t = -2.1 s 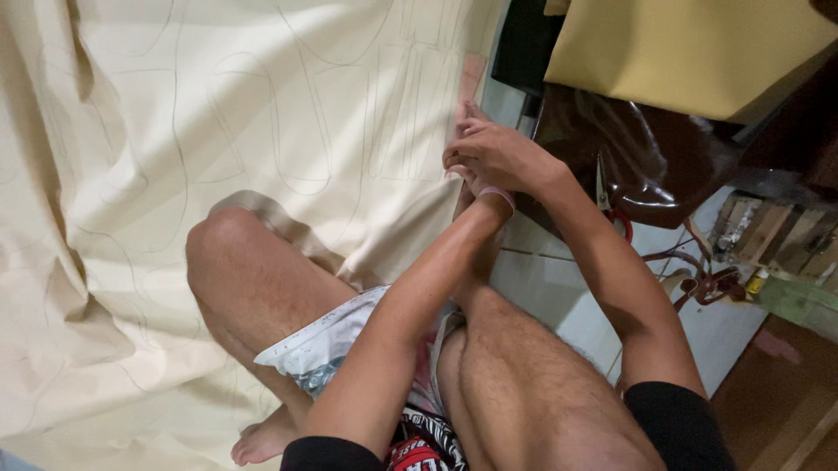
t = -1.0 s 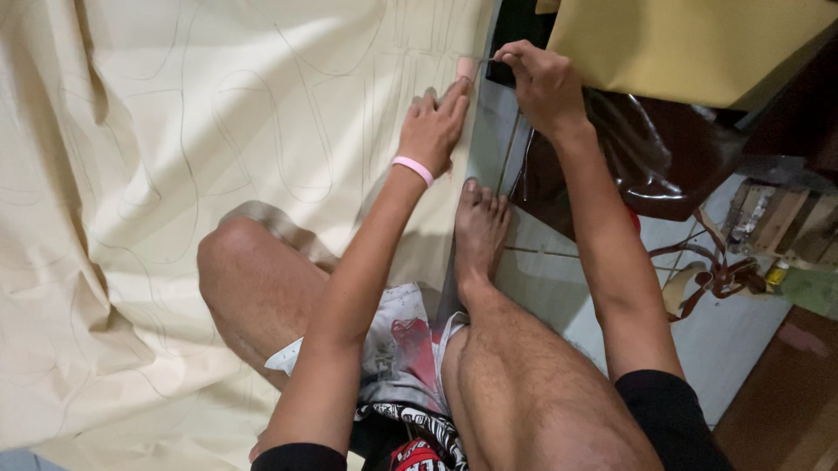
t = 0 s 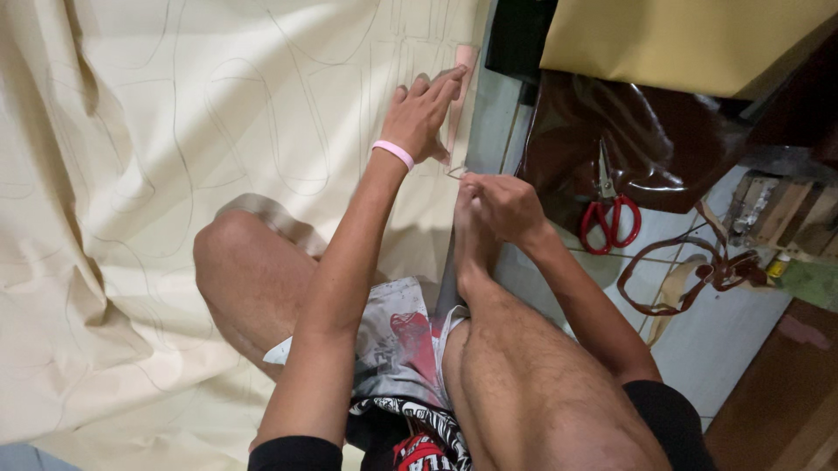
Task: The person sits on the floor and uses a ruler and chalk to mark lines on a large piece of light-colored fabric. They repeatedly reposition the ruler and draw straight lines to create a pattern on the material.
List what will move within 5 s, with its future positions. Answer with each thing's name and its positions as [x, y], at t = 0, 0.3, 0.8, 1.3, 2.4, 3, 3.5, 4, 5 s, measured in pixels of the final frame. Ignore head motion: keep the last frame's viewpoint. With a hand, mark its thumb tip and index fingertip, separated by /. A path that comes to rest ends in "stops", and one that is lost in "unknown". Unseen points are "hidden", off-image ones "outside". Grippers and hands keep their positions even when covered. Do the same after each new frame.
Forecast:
large cream fabric sheet: [190, 144] [190, 144] [190, 144] [190, 144] [286, 101] [260, 112] [221, 240] [274, 289] [308, 332]
pink tapered template ruler: [457, 111] [459, 110] [460, 109] [463, 108] [423, 247] stops
thin marking pen: [454, 177] [458, 165] [458, 160] [460, 158] outside outside [361, 46] [261, 111] [394, 195]
left hand: [442, 166]/[460, 78] [441, 164]/[460, 81] [439, 165]/[454, 92] [441, 164]/[458, 93] [429, 199]/[417, 179] [436, 136]/[415, 113] [277, 261]/[254, 267] [251, 455]/outside outside
right hand: [475, 189]/[468, 179] [478, 172]/[475, 165] [477, 160]/[473, 156] [476, 158]/[473, 154] outside outside [406, 161]/[406, 133] [230, 191]/[201, 165] [399, 261]/[363, 252]

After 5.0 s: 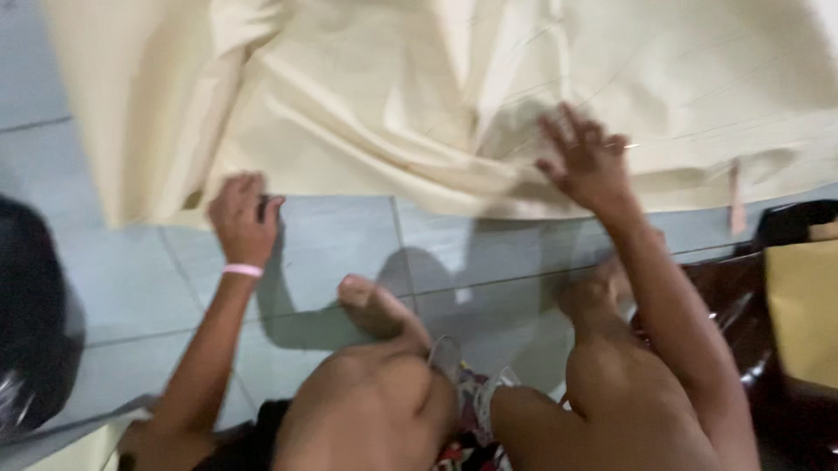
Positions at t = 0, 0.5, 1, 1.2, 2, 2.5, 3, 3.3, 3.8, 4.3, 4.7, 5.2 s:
large cream fabric sheet: [445, 92] [443, 101] [470, 112] [537, 90] [616, 88] [504, 102] [566, 105] [644, 79] [656, 78] [626, 66] [589, 62] [798, 30]
thin marking pen: [628, 145] [585, 108] [618, 132] [632, 142] [686, 183] [775, 159] hidden hidden hidden outside hidden hidden
left hand: [282, 204]/[262, 182] [249, 215]/[252, 215] [199, 150]/[177, 150] [372, 137]/[312, 92] [362, 68]/[361, 86] [173, 67]/[178, 59] [329, 120]/[313, 91] [536, 78]/[495, 6] outside [542, 42]/outside outside [610, 294]/[652, 271]
right hand: [535, 173]/[540, 127] [504, 133]/[520, 77] [593, 149]/[617, 101] [604, 159]/[630, 119] [607, 171]/[616, 133] [666, 143]/[684, 102] [687, 168]/[720, 118] [713, 148]/[729, 101] outside outside outside outside

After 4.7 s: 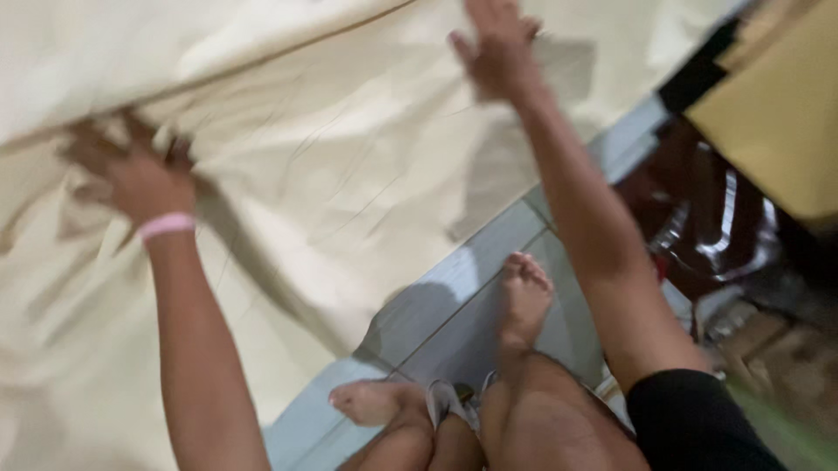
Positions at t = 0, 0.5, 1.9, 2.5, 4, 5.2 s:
large cream fabric sheet: [288, 150] [351, 93] outside outside stops
pink tapered template ruler: [571, 150] [571, 150] [571, 150] [534, 166] [388, 208] [395, 173]
thin marking pen: hidden hidden [654, 185] [615, 229] hidden [468, 224]
left hand: [182, 142]/[117, 114] [428, 295]/[436, 263] [503, 109]/[497, 46] [476, 152]/[477, 84] [379, 194]/[418, 149] [365, 211]/[439, 137]
right hand: [465, 41]/[474, 7] [645, 117]/[656, 103] [595, 148]/[626, 121] [562, 187]/[589, 166] [433, 193]/[449, 170] [371, 228]/[438, 173]

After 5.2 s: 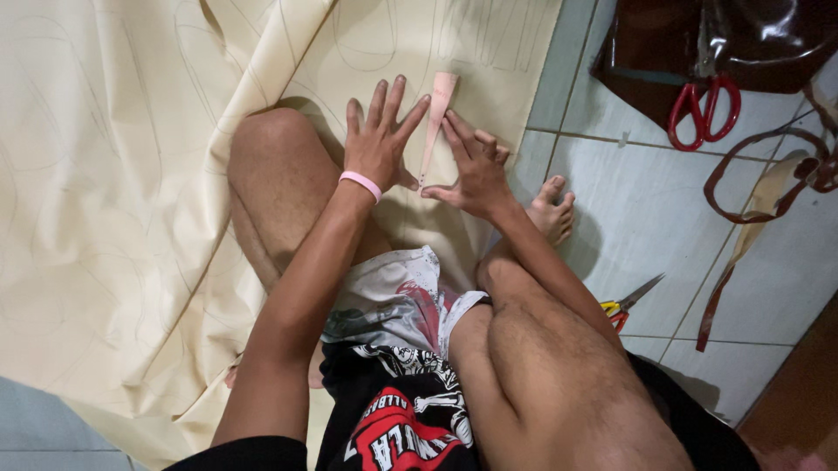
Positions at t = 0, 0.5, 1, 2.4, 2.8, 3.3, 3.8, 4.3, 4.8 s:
pink tapered template ruler: [433, 128] [434, 131] [433, 126] [434, 96] [442, 102] [439, 115] [446, 90] [432, 123] [432, 126]
thin marking pen: [501, 148] [501, 154] [503, 150] hidden hidden hidden [472, 74] [426, 202] [431, 188]
left hand: [413, 194]/[425, 97] [410, 182]/[429, 96] [411, 180]/[428, 94] [441, 144]/[440, 109] [465, 144]/[446, 118] [431, 167]/[455, 117] [420, 166]/[440, 108] [414, 186]/[433, 104] [413, 189]/[432, 110]
right hand: [426, 204]/[446, 126] [420, 205]/[442, 124] [420, 201]/[442, 122] [463, 129]/[486, 89] [425, 188]/[421, 174] [459, 89]/[452, 89] [490, 73]/[485, 72] [442, 217]/[429, 212] [451, 199]/[441, 194]

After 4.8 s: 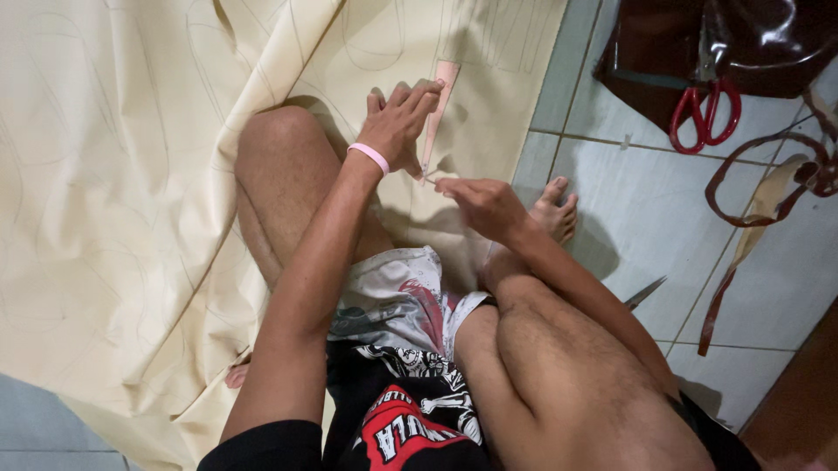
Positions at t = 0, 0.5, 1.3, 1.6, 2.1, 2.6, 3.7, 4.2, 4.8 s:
pink tapered template ruler: [435, 120] [438, 120] [432, 124] [420, 116] [451, 135] [451, 134] [452, 133] [449, 135] [453, 115]
thin marking pen: [433, 182] [435, 170] [431, 169] [514, 154] [560, 421] hidden hidden hidden hidden
left hand: [416, 183]/[435, 105] [417, 182]/[437, 107] [413, 180]/[440, 116] [408, 106]/[418, 83] [446, 163]/[444, 114] [433, 176]/[453, 96] [427, 177]/[457, 106] [424, 182]/[456, 106] [444, 155]/[456, 115]
right hand: [453, 193]/[444, 188] [457, 176]/[448, 169] [452, 176]/[444, 170] [562, 139]/[541, 142] outside outside [444, 199]/[458, 146] [440, 198]/[456, 144] [455, 176]/[476, 133]

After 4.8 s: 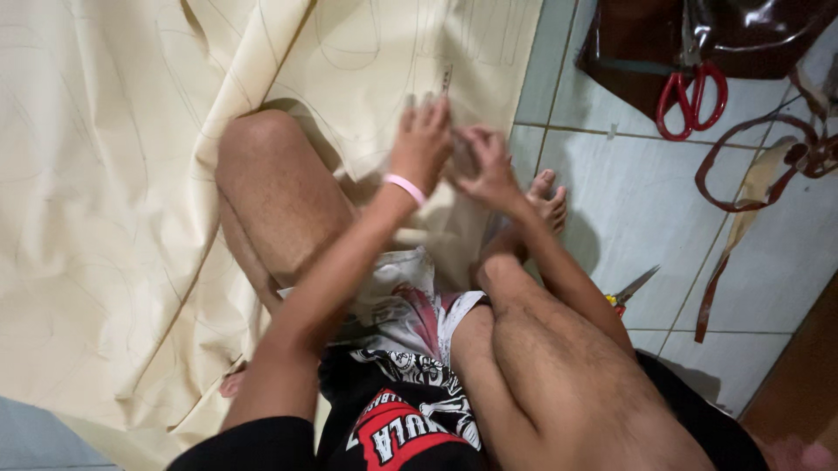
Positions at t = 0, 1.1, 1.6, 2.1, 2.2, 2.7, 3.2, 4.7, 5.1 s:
pink tapered template ruler: [444, 102] [439, 112] [438, 114] [438, 129] [438, 128] [435, 139] [436, 128] stops
thin marking pen: hidden hidden hidden hidden [461, 62] [460, 61] [429, 193] [461, 79] [465, 71]
left hand: [437, 144]/[447, 103] [453, 158]/[463, 112] [452, 160]/[466, 110] [459, 145]/[467, 113] [458, 141]/[465, 114] [417, 161]/[438, 95] [415, 176]/[436, 97] [417, 147]/[444, 124] [416, 156]/[442, 130]
right hand: [448, 165]/[468, 120] [422, 184]/[414, 168] [424, 186]/[418, 170] [462, 85]/[459, 86] [473, 62]/[468, 61] [480, 67]/[473, 64] [451, 210]/[440, 206] [476, 73]/[470, 72] [480, 69]/[473, 67]

